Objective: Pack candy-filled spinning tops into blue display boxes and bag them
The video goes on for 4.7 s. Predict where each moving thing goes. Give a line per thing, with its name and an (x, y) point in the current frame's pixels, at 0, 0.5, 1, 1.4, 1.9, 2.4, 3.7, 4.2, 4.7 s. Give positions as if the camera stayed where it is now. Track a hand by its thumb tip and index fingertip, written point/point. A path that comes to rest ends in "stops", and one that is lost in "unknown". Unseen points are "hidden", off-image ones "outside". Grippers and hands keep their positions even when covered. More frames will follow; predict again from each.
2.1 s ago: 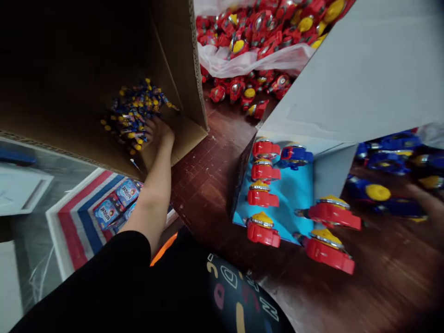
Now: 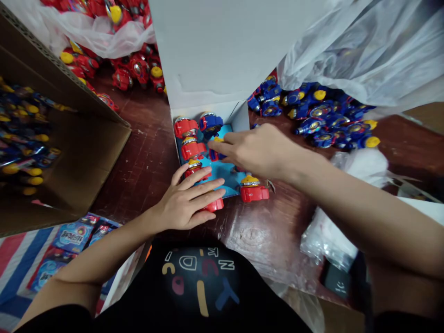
blue spinning top: hidden hidden hidden (232, 205) (233, 166) (227, 164) (222, 171) stops
yellow-capped candy tube: hidden hidden (163, 174) (194, 201) (196, 175) hidden hidden hidden hidden
left hand: (211, 215)/(225, 193) (58, 162)/(47, 156) (157, 179)/(162, 163) (197, 209)/(204, 191) (194, 184)/(198, 164) (203, 199)/(214, 179) (60, 157)/(55, 149) unknown

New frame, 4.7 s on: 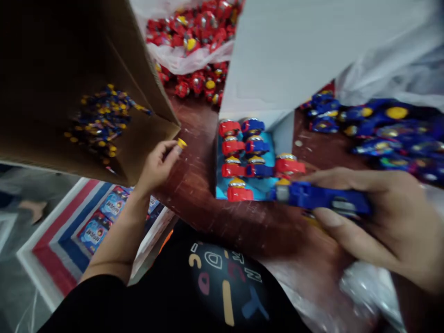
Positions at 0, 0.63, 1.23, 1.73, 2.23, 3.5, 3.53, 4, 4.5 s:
blue spinning top: (323, 199) (282, 195) (270, 192) (263, 191) stops
blue spinning top: hidden hidden hidden hidden hidden (323, 116) (323, 117) (324, 134) (326, 169)
yellow-capped candy tube: (176, 146) (234, 185) hidden hidden hidden hidden hidden hidden hidden
left hand: (175, 151)/(175, 144) (238, 194)/(244, 180) (237, 208)/(250, 196) (228, 201)/(238, 202) (201, 144)/(198, 128) (129, 124)/(125, 118) (121, 125)/(116, 120) (127, 131)/(121, 132) (139, 132)/(136, 133)
right hand: (297, 210)/(297, 188) (275, 212)/(286, 160) unknown

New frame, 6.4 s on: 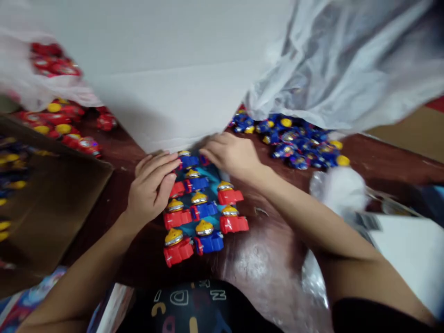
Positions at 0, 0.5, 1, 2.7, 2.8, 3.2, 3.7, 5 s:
blue spinning top: (207, 157) (217, 157) (217, 157) (217, 157) (217, 157) (217, 157) (217, 157) (225, 159)
blue spinning top: hidden hidden (288, 160) (249, 210) (263, 182) (237, 174) (234, 179) (225, 181)
yellow-capped candy tube: hidden hidden hidden (207, 206) (208, 187) hidden hidden hidden

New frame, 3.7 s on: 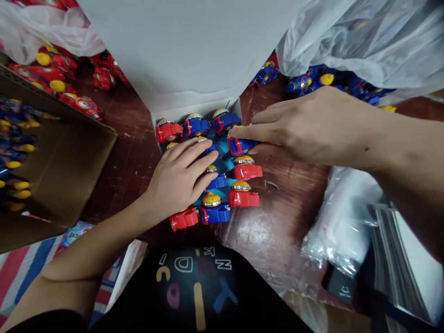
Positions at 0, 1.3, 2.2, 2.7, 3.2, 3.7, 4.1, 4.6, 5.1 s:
blue spinning top: (241, 143) (231, 147) (232, 141) (232, 141) hidden hidden hidden hidden hidden
blue display box: (207, 165) (207, 165) (206, 163) (205, 159) (214, 164) (211, 151) (209, 156) (201, 155) (205, 160)
left hand: (213, 174)/(218, 154) (225, 121)/(233, 117) (194, 218)/(165, 189) (49, 87)/(82, 49) (164, 206)/(150, 193) (172, 190)/(158, 187) (169, 192)/(168, 190) (160, 197)/(158, 201) (235, 187)/(263, 155)
right hand: (244, 144)/(226, 136) (238, 154)/(228, 138) (262, 195)/(254, 156) (369, 90)/(316, 56) (278, 216)/(251, 173) (253, 171)/(251, 161) (255, 184)/(259, 182) (247, 189)/(244, 188) (374, 197)/(389, 192)

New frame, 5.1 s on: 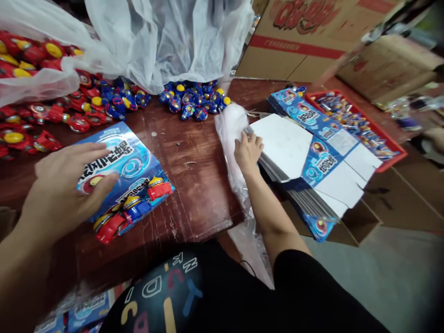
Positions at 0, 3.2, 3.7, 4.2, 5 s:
blue display box: (123, 178) (123, 178) (123, 178) (126, 181) (152, 209)
clear plastic bag: hidden hidden (183, 242) (171, 239) (178, 273)

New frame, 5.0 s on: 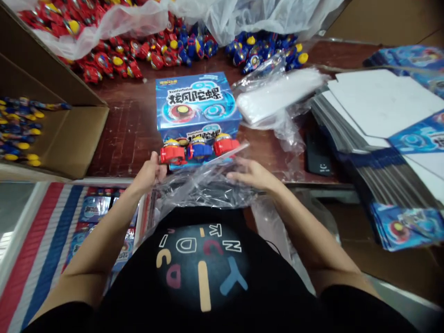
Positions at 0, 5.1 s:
blue display box: (197, 120) (223, 96)
clear plastic bag: (201, 185) (237, 27)
left hand: (155, 151)/(161, 177) outside
right hand: (225, 175)/(221, 164) outside

